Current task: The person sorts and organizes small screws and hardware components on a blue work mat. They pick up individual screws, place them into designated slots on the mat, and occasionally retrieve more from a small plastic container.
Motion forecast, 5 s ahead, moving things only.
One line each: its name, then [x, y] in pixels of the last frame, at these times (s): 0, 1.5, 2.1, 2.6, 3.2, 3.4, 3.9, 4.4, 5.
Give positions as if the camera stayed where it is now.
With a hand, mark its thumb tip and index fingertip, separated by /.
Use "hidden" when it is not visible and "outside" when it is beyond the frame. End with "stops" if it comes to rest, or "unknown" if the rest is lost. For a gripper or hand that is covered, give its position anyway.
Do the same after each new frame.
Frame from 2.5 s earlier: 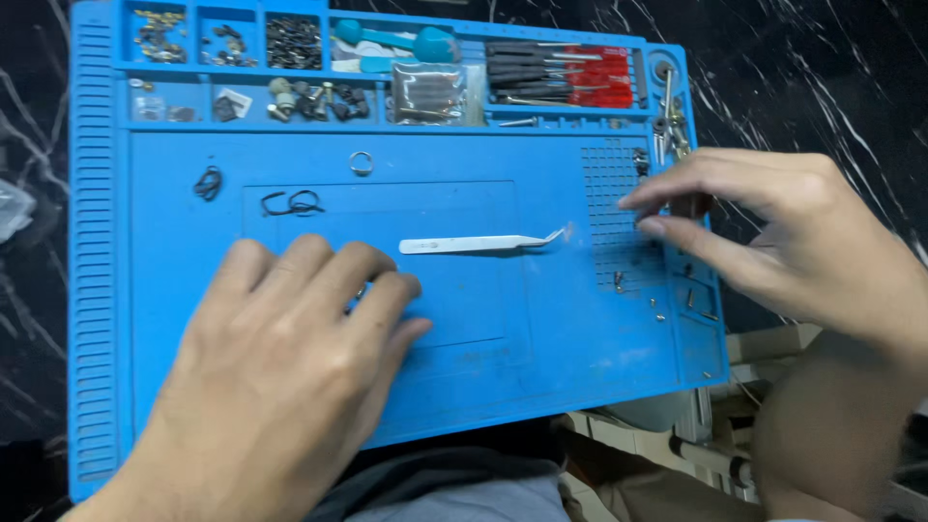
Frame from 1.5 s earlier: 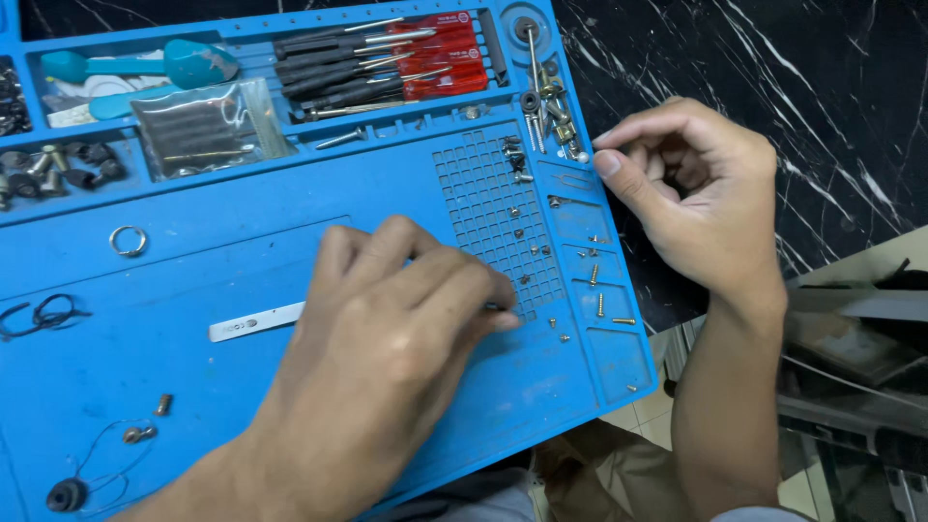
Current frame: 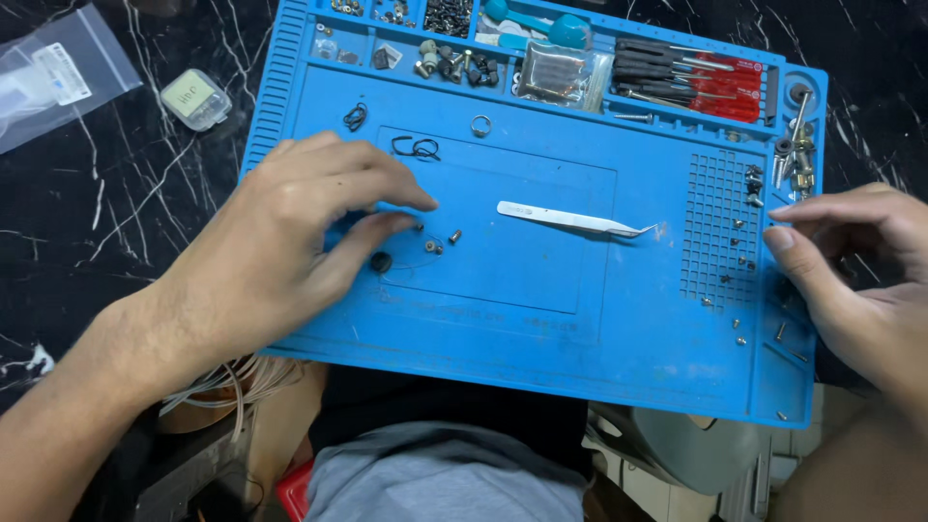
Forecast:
black rubber washer: [380, 262] [380, 268] [369, 248] [359, 232] hidden hidden hidden [365, 261] [365, 261]
thin tangled thread: [403, 270] hidden [444, 242] [412, 268] hidden hidden hidden [333, 225] [333, 225]
tiny dark screw: hidden hidden hidden hidden hidden hidden hidden [714, 298] [750, 313]
left hand: [401, 226]/[430, 204] [395, 282]/[401, 272] [435, 256]/[415, 247] [389, 235]/[372, 238] [420, 249]/[398, 248] [409, 220]/[385, 239] [410, 244]/[388, 217] [691, 324]/[694, 290] [695, 291]/[689, 283]
right hand: [772, 232]/[786, 208] [451, 242]/[448, 257] [485, 241]/[504, 234] [500, 260]/[519, 248] [670, 285]/[677, 273] [674, 279]/[678, 273] [780, 279]/[772, 266] [726, 282]/[730, 262] [790, 295]/[797, 290]

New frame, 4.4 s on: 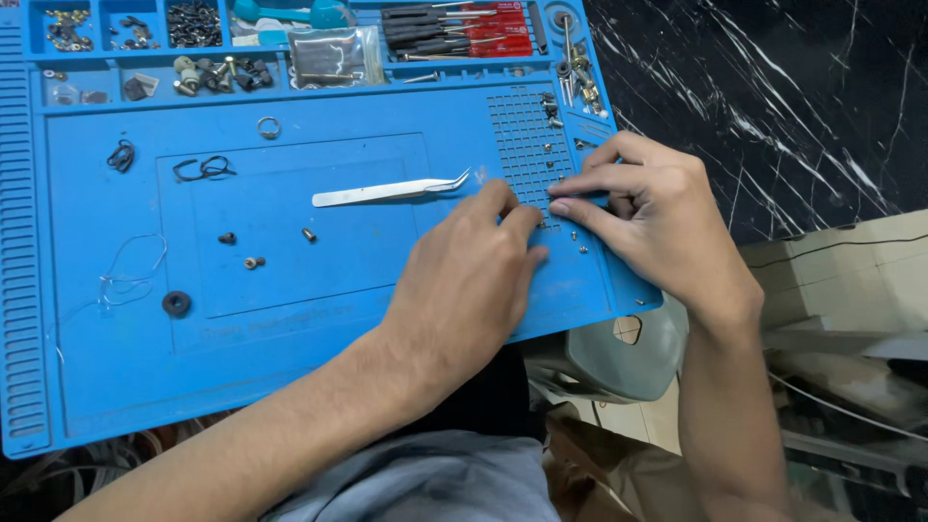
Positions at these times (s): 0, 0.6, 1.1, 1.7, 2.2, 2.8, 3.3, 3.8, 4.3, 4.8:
tiny dark screw: [551, 223] [569, 224] [589, 225] [538, 251] [507, 244] [472, 237] [454, 230] [435, 223] [410, 209] [466, 198]
left hand: [540, 253]/[534, 222] [524, 221]/[519, 217] [514, 238]/[513, 228] [496, 229]/[506, 203] [467, 223]/[494, 200] [446, 209]/[456, 205] [441, 219]/[439, 190] [409, 210]/[417, 205] [397, 213]/[399, 201] [346, 199]/[353, 183]
right hand: [554, 206]/[550, 186] [586, 196]/[596, 190] [592, 227]/[607, 211] [530, 245]/[581, 216] [516, 241]/[560, 197] [476, 243]/[514, 218] [477, 234]/[501, 210] [454, 231]/[472, 211] [424, 214]/[416, 209] [467, 199]/[472, 196]

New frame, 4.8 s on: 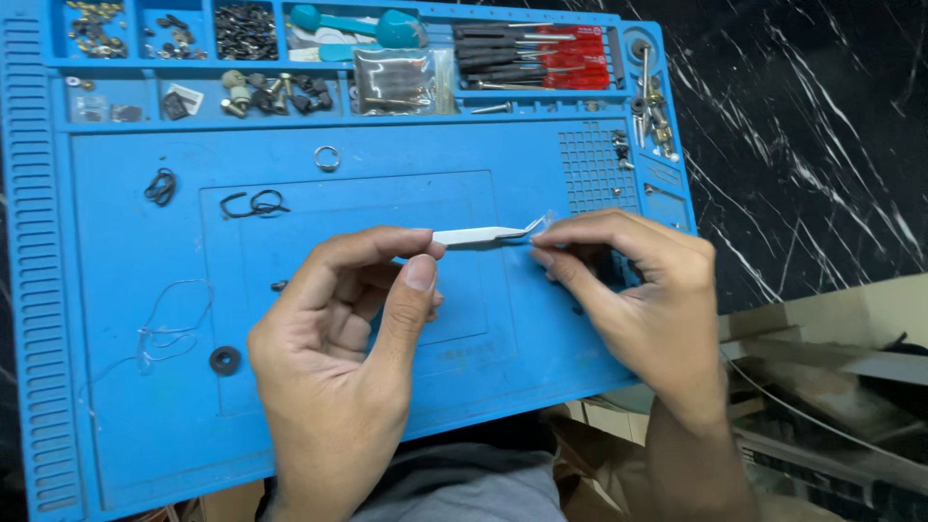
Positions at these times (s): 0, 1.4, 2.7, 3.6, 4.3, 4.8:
tiny dark screw: [532, 245] [491, 313] [317, 303] hidden hidden hidden
left hand: [424, 262]/[426, 237] [192, 258]/[194, 231] [250, 317]/[253, 298] [346, 279]/[321, 263] [466, 282]/[461, 273] [321, 262]/[354, 247]
right hand: [535, 247]/[542, 247] [487, 306]/[497, 302] [320, 288]/[326, 276] [610, 224]/[606, 217] [578, 281]/[569, 271] [521, 302]/[535, 305]

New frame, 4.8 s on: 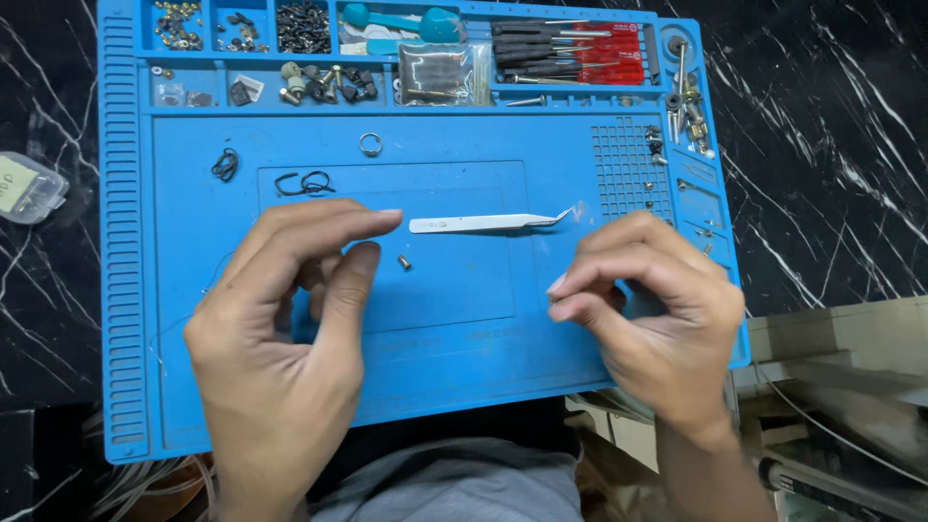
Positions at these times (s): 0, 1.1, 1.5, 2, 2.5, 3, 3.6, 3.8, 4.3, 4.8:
flanged brass nut: hidden [460, 290] [447, 285] [437, 282] [366, 284] [389, 294] [373, 279] [367, 274] [355, 264] [355, 264]
left hand: [365, 238]/[395, 224] [450, 298]/[459, 289] [431, 289]/[448, 279] [420, 292]/[430, 281] [342, 294]/[357, 283] [365, 301]/[389, 293] [343, 274]/[362, 246] [316, 266]/[331, 238] [339, 283]/[334, 238] [357, 263]/[360, 248]
right hand: [548, 288]/[561, 293] [477, 312]/[505, 275] [465, 325]/[498, 282] [427, 294]/[428, 261] [374, 292]/[363, 282] [386, 288]/[383, 283] [387, 279]/[399, 270] [382, 264]/[390, 256] [437, 242]/[431, 221] [477, 254]/[477, 244]

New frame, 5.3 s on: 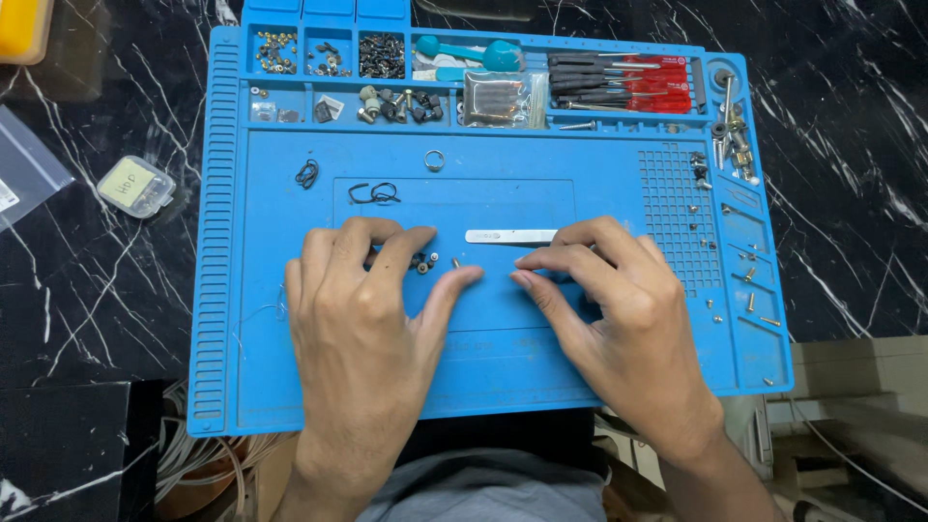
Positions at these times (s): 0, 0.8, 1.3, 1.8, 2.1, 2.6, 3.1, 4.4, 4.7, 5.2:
long brass screw: [750, 274] [750, 274] [750, 274] [752, 278] [807, 270] [776, 258] [826, 264] [749, 296] [734, 288] [716, 271]
left hand: [474, 270]/[428, 237] [620, 295]/[614, 256] [712, 308]/[709, 269] [735, 317]/[730, 276] [762, 329]/[744, 310] [759, 311]/[729, 309] [788, 280]/[776, 285] [733, 289]/[723, 287] [737, 283]/[732, 281] [693, 268]/[718, 258]
right hand: [521, 273]/[523, 265] [760, 225]/[756, 218] [774, 276]/[777, 259] [752, 276]/[747, 275] [798, 261]/[810, 267] [765, 256]/[776, 258] [811, 260]/[826, 260] [727, 295]/[746, 290] [721, 301]/[735, 290] [710, 343]/[703, 263]

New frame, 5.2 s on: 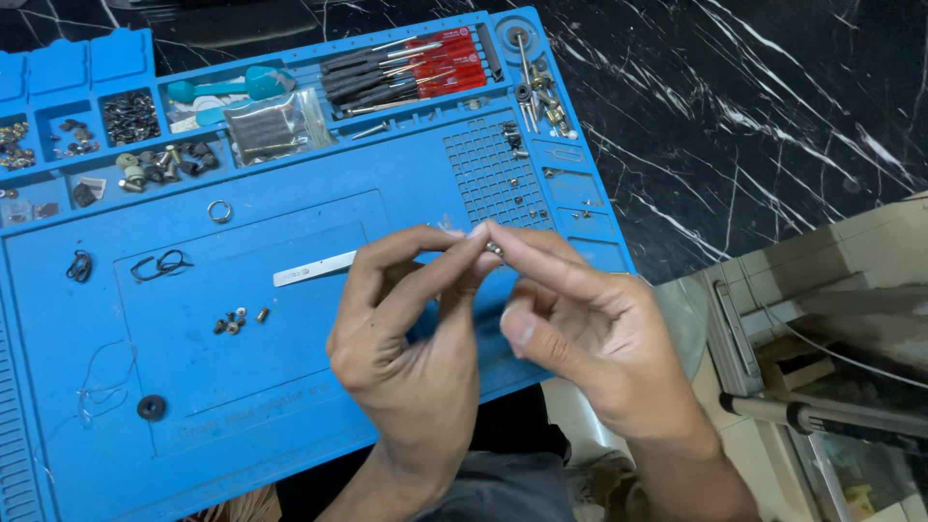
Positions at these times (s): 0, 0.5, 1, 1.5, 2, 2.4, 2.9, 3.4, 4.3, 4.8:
long brass screw: [494, 248] [524, 254] [533, 258] [306, 328] [249, 334] [241, 335] [232, 336] stops
long brass screw: [617, 270] [617, 270] [608, 276] [391, 312] [254, 330] [255, 327] [245, 324] [249, 323] stops
small black bushing: [522, 93] [522, 93] [522, 93] [522, 93] [522, 93] [522, 93] [522, 93] [522, 92] [523, 91] [482, 183]
left hand: [480, 249]/[480, 237] [511, 255]/[518, 257] [521, 255]/[533, 263] [289, 330]/[307, 330] [249, 335]/[242, 329] [256, 336]/[214, 290] [253, 340]/[228, 303] [355, 297]/[336, 254] [501, 243]/[488, 204] [471, 212]/[468, 164]
right hand: [514, 322]/[496, 239] [625, 263]/[626, 250] [610, 282]/[617, 279] [397, 314]/[395, 308] [267, 333]/[255, 318] [276, 315]/[256, 290] [264, 318]/[254, 301] [362, 276]/[353, 260] [535, 103]/[542, 99] [485, 183]/[489, 171]

